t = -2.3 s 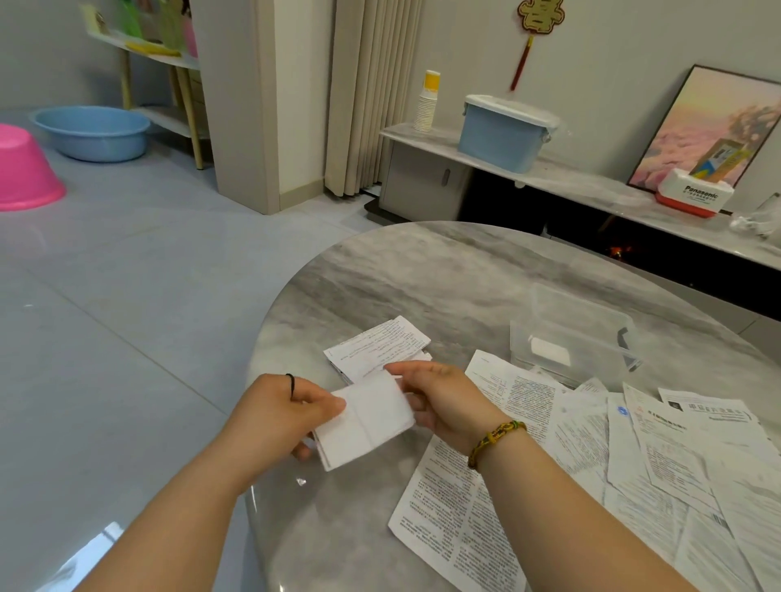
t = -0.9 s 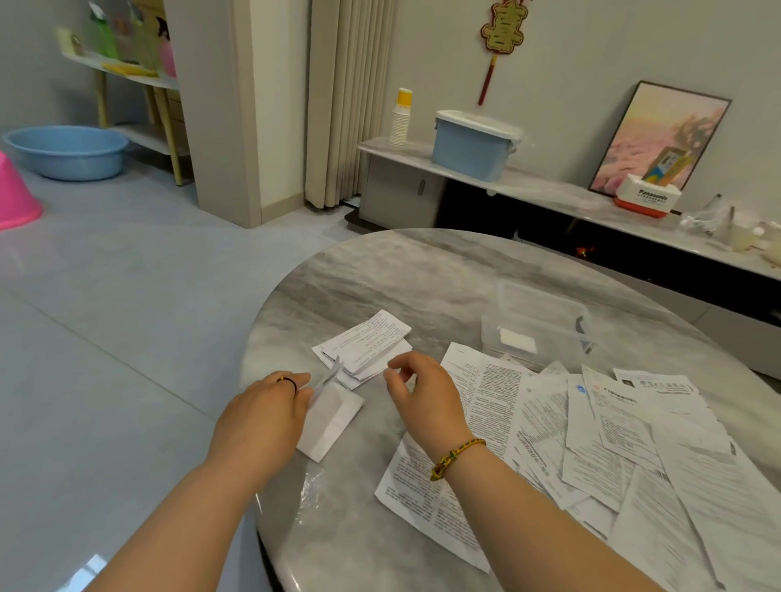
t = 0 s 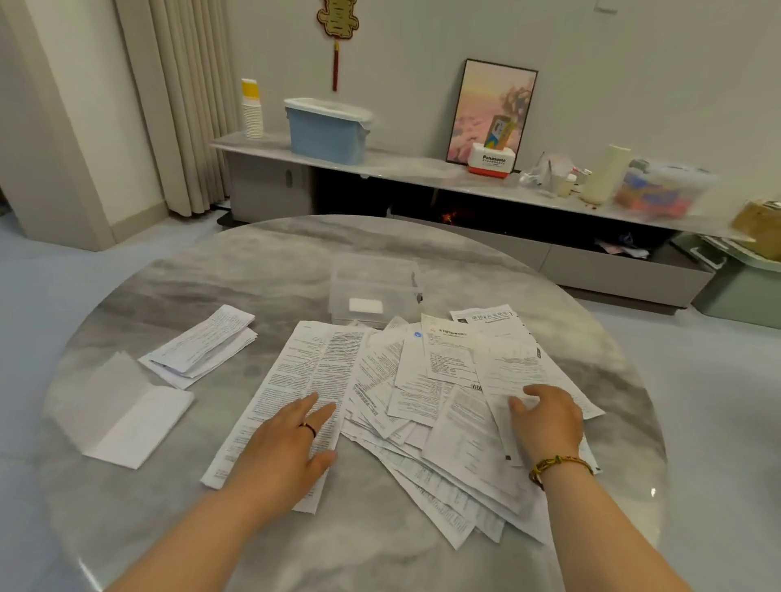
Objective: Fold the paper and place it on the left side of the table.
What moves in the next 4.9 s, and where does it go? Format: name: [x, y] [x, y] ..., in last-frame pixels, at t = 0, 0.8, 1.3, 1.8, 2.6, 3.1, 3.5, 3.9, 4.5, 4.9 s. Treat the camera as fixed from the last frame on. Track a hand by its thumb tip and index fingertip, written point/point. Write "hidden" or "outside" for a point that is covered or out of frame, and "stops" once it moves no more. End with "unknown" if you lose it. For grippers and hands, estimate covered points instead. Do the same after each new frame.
densely printed double-sided leaflet: [515, 388] [501, 406] [451, 369] [359, 401] [360, 421] [345, 393] [351, 432] [352, 407] [364, 417] [342, 418]
left hand: [339, 432]/[335, 379] [353, 442]/[344, 393] [351, 396]/[347, 366] [314, 386]/[326, 388] [291, 377]/[317, 392] [301, 385]/[298, 364] [322, 410]/[339, 409] [323, 410]/[333, 414] [311, 413]/[343, 418] [320, 422]/[322, 414]
right hand: [512, 393]/[524, 387] [543, 415]/[541, 408] [486, 363]/[478, 362] [401, 400]/[399, 405] [406, 393]/[399, 391] [395, 391]/[378, 397] [397, 409]/[392, 415] [377, 416]/[364, 420] [391, 403]/[375, 389] [383, 412]/[375, 417]

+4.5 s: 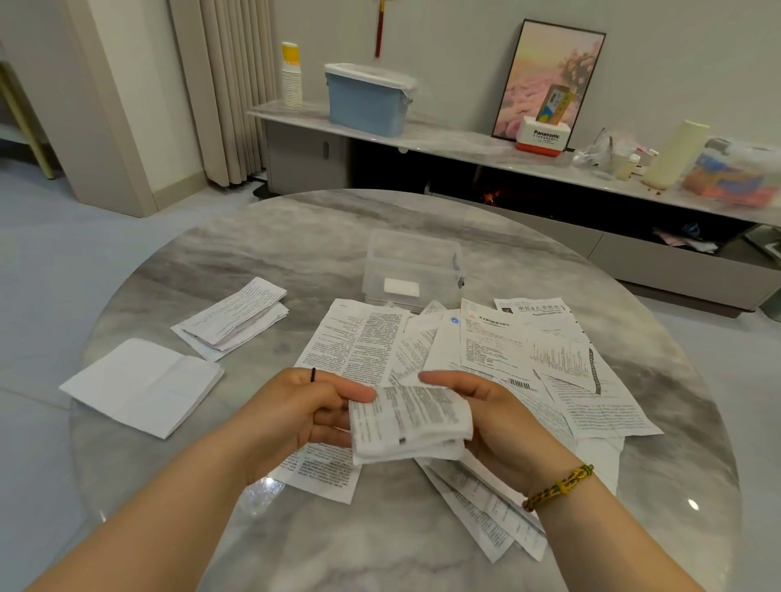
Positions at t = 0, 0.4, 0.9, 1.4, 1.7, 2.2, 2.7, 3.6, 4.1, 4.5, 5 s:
blank white folded paper: [143, 386] [143, 386] [143, 386] [151, 376] [145, 369] [179, 420] [170, 434] [174, 423] stops
densely printed double-sided leaflet: [409, 422] [385, 418] [292, 398] [166, 408] [162, 412] [228, 360] [164, 390] [178, 407] [179, 387] [183, 378] [173, 385]
left hand: [342, 401]/[378, 412] [351, 411]/[354, 403] [206, 368]/[211, 372] [116, 402]/[84, 379] [103, 376]/[89, 355] [138, 394]/[164, 380] [150, 440]/[158, 394] [189, 426]/[181, 365] [202, 407]/[177, 355] [229, 391]/[209, 343] [351, 400]/[347, 354]
right hand: [428, 396]/[413, 381] [419, 405]/[410, 411] [340, 388]/[325, 393] [209, 385]/[201, 385] [214, 382]/[202, 388] [265, 353]/[251, 351] [216, 375]/[212, 379] [213, 384]/[223, 359] [262, 363]/[265, 347] [359, 371]/[361, 355] [489, 381]/[501, 362]

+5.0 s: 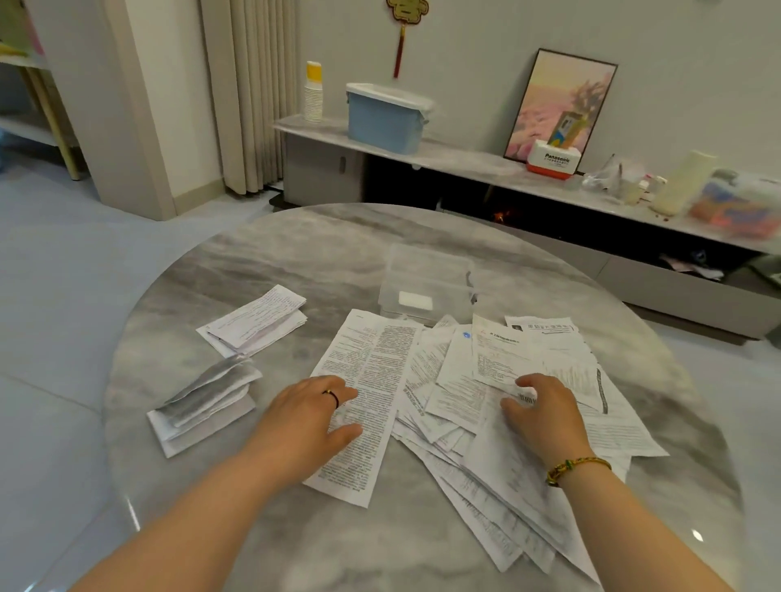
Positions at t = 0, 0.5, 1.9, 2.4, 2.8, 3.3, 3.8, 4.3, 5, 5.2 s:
densely printed double-sided leaflet: [207, 391] [207, 391] [207, 391] [207, 391] [207, 391] [207, 391] [207, 391] [215, 375] stops
leaflet with red logo and barcode: [505, 356] [495, 357] [427, 406] [440, 388] [432, 433] [418, 418] [430, 415] [406, 412] [287, 301] [267, 308]
left hand: [372, 407]/[368, 363] [395, 436]/[391, 382] [393, 379]/[406, 393] [388, 381]/[405, 374] [401, 386]/[407, 391] [394, 386]/[394, 363] [307, 328]/[318, 324] [193, 366]/[202, 366] [210, 388]/[206, 351] [220, 388]/[210, 350]
right hand: [501, 396]/[512, 378] [506, 378]/[525, 383] [460, 402]/[458, 414] [464, 402]/[456, 406] [467, 400]/[457, 388] [450, 419]/[443, 422] [459, 409]/[450, 412] [433, 407]/[423, 412] [317, 293]/[307, 294] [295, 293]/[282, 299]

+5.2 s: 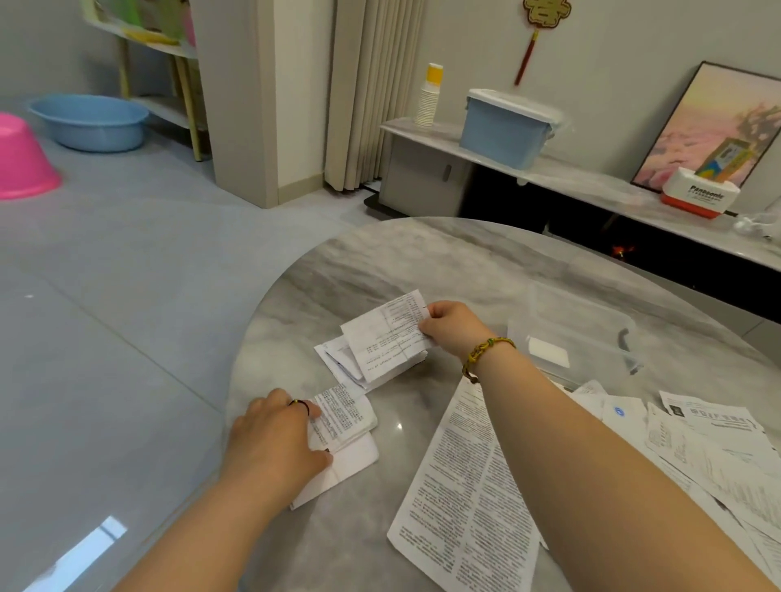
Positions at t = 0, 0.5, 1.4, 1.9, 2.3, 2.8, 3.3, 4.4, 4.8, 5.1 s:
densely printed double-sided leaflet: [340, 415] [341, 412] [331, 451] [338, 463] [358, 463] [408, 530] stops
narrow leaflet with dark edge strip and blank back: [718, 464] [718, 464] [718, 464] [718, 464] [718, 464] [718, 464] [713, 469] [616, 452] [557, 498] [557, 468]
left hand: [338, 427]/[329, 378] [343, 423]/[331, 352] [332, 459]/[333, 381] [337, 479]/[339, 399] [370, 450]/[355, 397] [501, 506]/[501, 461] outside/[545, 466] [668, 534]/[643, 485] [610, 506]/[647, 530] [566, 500]/[607, 522]
right hand: [423, 325]/[407, 330] [400, 333]/[413, 307] [351, 475]/[366, 409] [361, 454]/[370, 397] [488, 460]/[489, 437] [666, 543]/[669, 534] [738, 530]/[746, 503] [717, 562]/[731, 573] outside outside

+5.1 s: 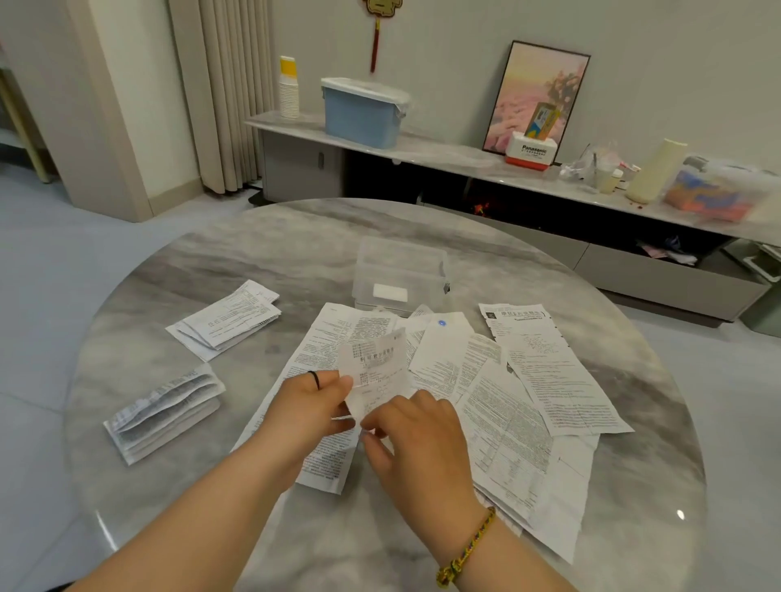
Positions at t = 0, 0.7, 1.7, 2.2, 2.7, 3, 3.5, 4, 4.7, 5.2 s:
densely printed double-sided leaflet: [165, 402] [165, 402] [165, 402] [165, 402] [165, 402] [165, 402] [165, 402] [161, 396] [176, 393] [184, 396]
narrow leaflet with dark edge strip and blank back: [375, 370] [389, 418] [404, 430] [393, 417] [383, 403] [383, 411] [371, 408] [299, 330] [227, 313] [222, 317]
left hand: [348, 378]/[369, 381] [356, 369]/[372, 378] [347, 389]/[366, 384] [354, 384]/[354, 359] [344, 375]/[342, 357] [346, 381]/[348, 363] [197, 334]/[216, 329] [142, 398]/[154, 371] [162, 390]/[178, 354] [164, 389]/[180, 353]
right hand: [363, 428]/[363, 437] [413, 400]/[422, 417] [424, 394]/[421, 392] [427, 370]/[400, 384] [406, 405]/[397, 408] [407, 405]/[396, 407] [396, 407]/[386, 407] [329, 331]/[312, 324] [254, 308]/[244, 303] [241, 310]/[246, 296]

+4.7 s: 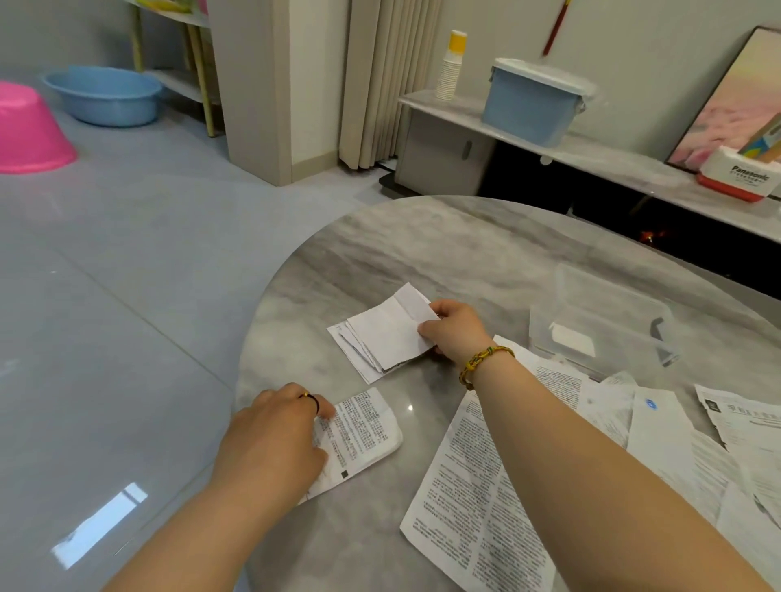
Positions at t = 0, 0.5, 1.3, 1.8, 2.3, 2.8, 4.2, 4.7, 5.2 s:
densely printed double-sided leaflet: [354, 435] [356, 435] [387, 422] [347, 432] stops
long leaflet with black square logo: [749, 439] [749, 439] [749, 439] [749, 439] [749, 439] [765, 495] outside [675, 493] [573, 551]
left hand: [329, 415]/[347, 372] [332, 414]/[349, 372] [381, 389]/[388, 374] [547, 493]/[545, 443] [558, 530]/[550, 453] [560, 528]/[549, 452] [566, 523]/[554, 450] [701, 553]/[705, 526] [640, 529]/[677, 556]
right hand: [422, 328]/[410, 318] [408, 327]/[411, 309] [522, 346]/[515, 344] [689, 489]/[695, 468] [769, 506]/outside outside outside outside [730, 575]/[715, 573]

